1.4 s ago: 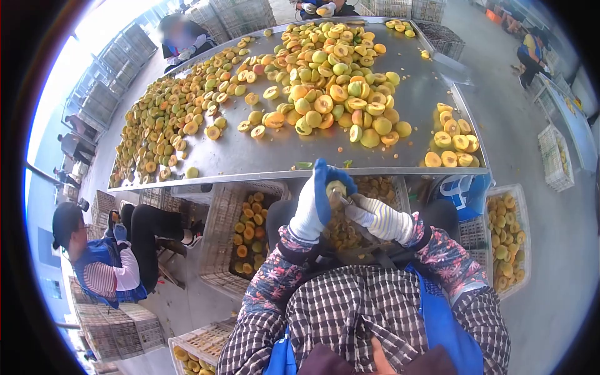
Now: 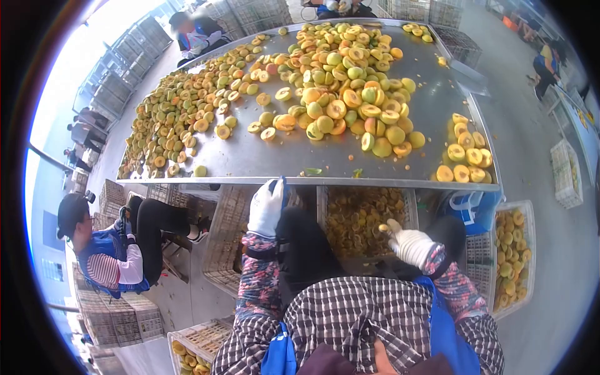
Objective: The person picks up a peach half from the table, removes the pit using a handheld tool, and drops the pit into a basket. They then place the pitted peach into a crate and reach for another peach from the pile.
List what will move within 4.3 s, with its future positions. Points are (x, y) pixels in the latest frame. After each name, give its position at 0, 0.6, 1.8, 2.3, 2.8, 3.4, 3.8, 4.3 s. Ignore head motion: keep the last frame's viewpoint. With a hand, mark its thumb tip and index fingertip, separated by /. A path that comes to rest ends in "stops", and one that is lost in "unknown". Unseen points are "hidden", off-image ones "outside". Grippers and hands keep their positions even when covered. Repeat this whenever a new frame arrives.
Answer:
metal pitting tool: (387, 232) (384, 223) (354, 221) (355, 219) (358, 216) (366, 215) (380, 219) (394, 224)
yellow peach half: (315, 131) (311, 124) (350, 208) (353, 205) (359, 204) (362, 202) (362, 202) hidden
left hand: (286, 181)/(286, 182) (324, 132)/(312, 121) (333, 174)/(359, 196) (331, 178)/(357, 194) (333, 173)/(363, 189) (337, 177)/(364, 186) (339, 177)/(363, 189) (259, 191)/(251, 185)
right hand: (393, 240)/(393, 226) (390, 233)/(390, 214) (354, 230)/(356, 219) (355, 224)/(357, 216) (369, 217)/(358, 235) (363, 225)/(368, 217) (373, 235)/(380, 226) (400, 235)/(409, 230)

